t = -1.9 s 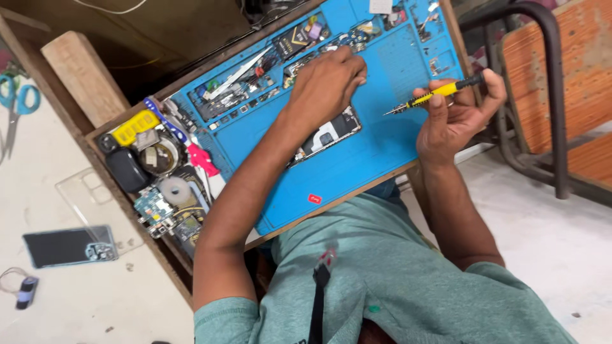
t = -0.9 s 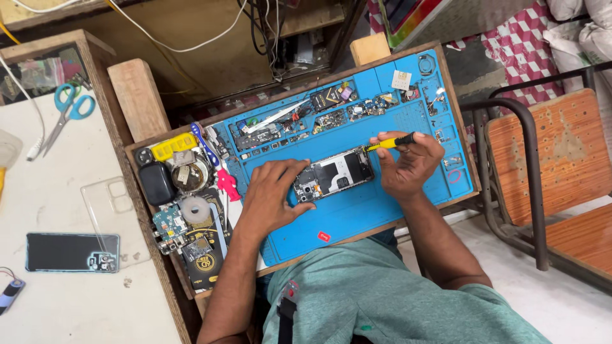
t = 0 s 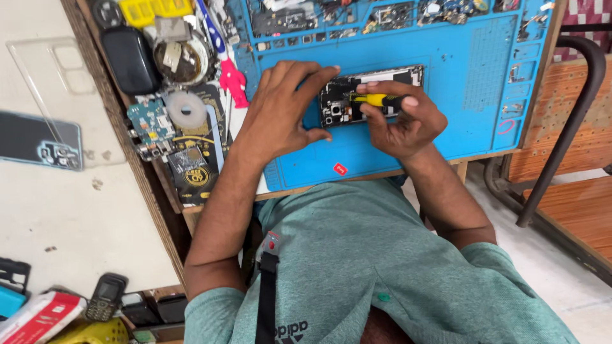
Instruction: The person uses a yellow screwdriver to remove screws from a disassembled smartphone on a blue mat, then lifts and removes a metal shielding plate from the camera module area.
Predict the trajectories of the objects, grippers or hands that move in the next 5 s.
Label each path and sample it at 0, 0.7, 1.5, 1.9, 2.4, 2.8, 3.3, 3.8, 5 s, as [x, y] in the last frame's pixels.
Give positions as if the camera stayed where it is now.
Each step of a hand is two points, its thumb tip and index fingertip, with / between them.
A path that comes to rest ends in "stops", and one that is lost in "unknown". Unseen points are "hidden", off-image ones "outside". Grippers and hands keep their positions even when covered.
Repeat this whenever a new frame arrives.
yellow and black screwdriver: [376, 99] [341, 96] [328, 99] [327, 97] [337, 92] [377, 98] [545, 101] [542, 61] [372, 124]
left hand: [326, 143]/[335, 69] [325, 146]/[326, 69] [326, 149]/[322, 67] [329, 147]/[322, 68] [327, 131]/[320, 87] [344, 108]/[341, 99] [438, 72]/[436, 66] [376, 111]/[371, 88] [332, 157]/[334, 92]
right hand: [362, 105]/[407, 92] [332, 101]/[354, 86] [317, 107]/[332, 88] [322, 121]/[339, 92] [332, 100]/[352, 78] [369, 106]/[409, 88] [534, 104]/[603, 105] [568, 59]/[576, 36] [363, 133]/[397, 114]

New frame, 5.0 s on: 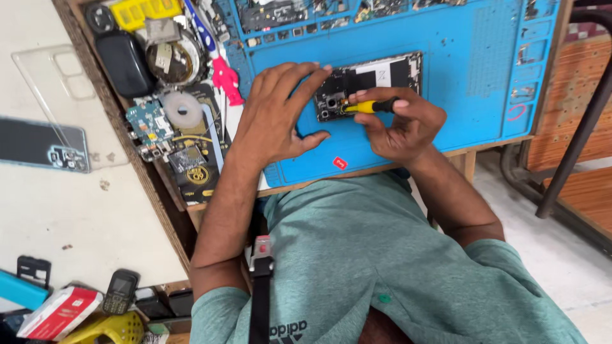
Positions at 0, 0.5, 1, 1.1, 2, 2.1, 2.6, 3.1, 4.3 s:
yellow and black screwdriver: [366, 107] [337, 118] [328, 145] [324, 137] hidden hidden hidden hidden [382, 141]
left hand: [323, 139]/[325, 68] [317, 139]/[321, 72] [313, 133]/[325, 62] [310, 139]/[322, 63] [325, 142]/[329, 77] [321, 139]/[320, 73] [322, 137]/[307, 114] [328, 134]/[321, 116] [340, 138]/[341, 127]
right hand: [357, 116]/[395, 97] [327, 127]/[351, 107] [330, 153]/[336, 152] [325, 153]/[328, 150] [323, 152]/[333, 147] [325, 150]/[327, 150] [327, 155]/[346, 150] [338, 167]/[358, 151] [370, 145]/[404, 140]

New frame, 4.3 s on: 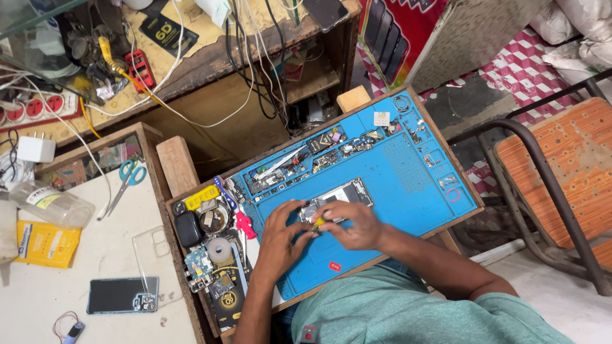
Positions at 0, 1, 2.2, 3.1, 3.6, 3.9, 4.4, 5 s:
yellow and black screwdriver: [319, 221] [338, 188] [295, 215] [296, 215] [297, 215] [296, 211] [298, 203] [379, 154]
left hand: [314, 237]/[312, 229] [290, 187]/[282, 168] [307, 231]/[286, 195] [308, 233]/[288, 196] [307, 232]/[286, 196] [306, 231]/[285, 195] [304, 234]/[288, 198] [351, 172]/[350, 170]
right hand: [319, 228]/[326, 213] [341, 195]/[354, 180] [295, 227]/[299, 212] [299, 215]/[296, 211] [301, 215]/[299, 209] [300, 222]/[301, 208] [300, 210]/[298, 196] [379, 155]/[403, 141]

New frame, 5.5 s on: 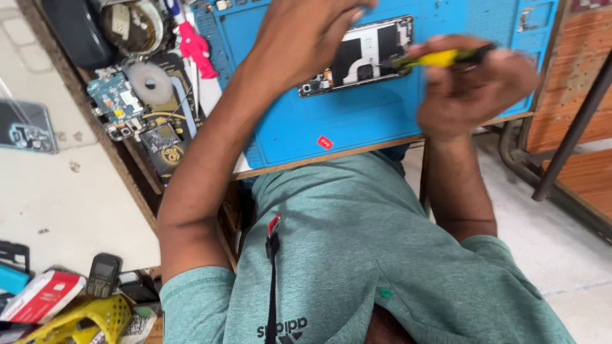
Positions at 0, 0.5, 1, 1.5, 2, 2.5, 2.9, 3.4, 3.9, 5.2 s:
yellow and black screwdriver: [440, 59] [340, 82] [328, 82] [321, 79] [299, 67] [427, 48] [442, 54] [351, 83] [340, 90] [337, 92]
opened smartphone: [356, 57] [356, 57] [356, 57] [356, 57] [356, 57] [337, 68] [334, 71] stops
black shielding plate with film flap: [317, 81] [317, 81] [317, 81] [317, 81] [317, 81] [317, 81] [317, 81] [317, 81] [317, 81] [293, 82]
left hand: [355, 20]/[364, 0] [301, 115]/[283, 44] [301, 115]/[281, 42] [301, 118]/[276, 43] [303, 117]/[271, 40] [301, 125]/[276, 50] [293, 138]/[269, 53] [256, 131]/[208, 53] [292, 132]/[277, 57] [297, 128]/[276, 60]
right hand: [436, 64]/[498, 52] [335, 93]/[367, 78] [322, 91]/[352, 76] [319, 92]/[341, 72] [297, 79]/[323, 62] [423, 56]/[489, 42] [434, 63]/[498, 46] [317, 99]/[337, 57] [322, 106]/[318, 82] [350, 76]/[330, 76]

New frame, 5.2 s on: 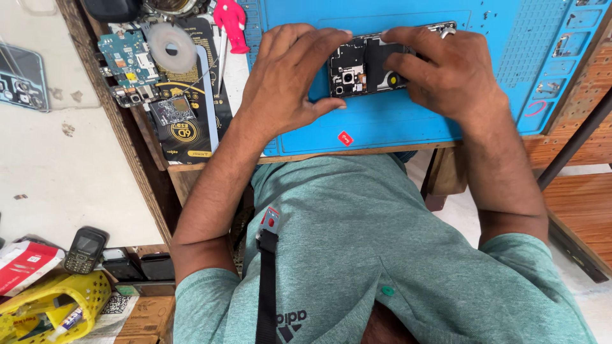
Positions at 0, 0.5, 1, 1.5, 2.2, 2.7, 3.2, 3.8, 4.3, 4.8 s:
yellow and black screwdriver: [393, 80] [391, 90] [411, 59] [444, 65] [398, 85] [414, 94] [414, 110] [404, 107] [419, 68] [408, 59]
opened smartphone: [392, 60] [394, 60] [393, 63] [390, 59] [363, 71] [366, 77] stops
black shielding plate with film flap: [349, 63] [352, 64] [352, 65] [354, 45] [373, 23] [385, 33] [393, 40] [389, 41] [399, 31] [397, 27]
left hand: [343, 111]/[347, 34] [342, 110]/[353, 38] [340, 110]/[349, 41] [347, 102]/outside [353, 96]/outside [357, 96]/[378, 12] [352, 102]/[386, 22] [358, 88]/[387, 25] [366, 41]/[394, 14] [343, 26]/[391, 12]
right hand: [408, 66]/[392, 62] [402, 81]/[386, 73] [379, 66]/[390, 27] [394, 103]/[424, 29] [374, 68]/[382, 50] [369, 91]/[393, 53] [398, 73]/[403, 75] [406, 79]/[401, 74] [413, 61]/[414, 49] [393, 59]/[410, 42]

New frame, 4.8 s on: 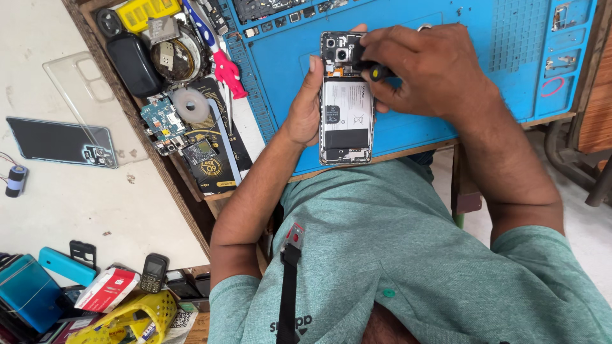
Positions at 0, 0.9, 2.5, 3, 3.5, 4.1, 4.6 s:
yellow and black screwdriver: [377, 73] [359, 98] hidden [399, 76] [392, 80] [398, 53] [401, 47]
black shielding plate with film flap: [347, 52] [349, 59] [358, 40] [350, 34] [349, 32] hidden hidden
left hand: [307, 59]/[358, 32] [318, 88]/[350, 50] [317, 53]/[374, 50] [313, 55]/[367, 54] [314, 52]/[367, 52] [310, 44]/[371, 48] [312, 41]/[366, 49]
right hand: [363, 75]/[373, 58] [372, 98]/[377, 74] unknown

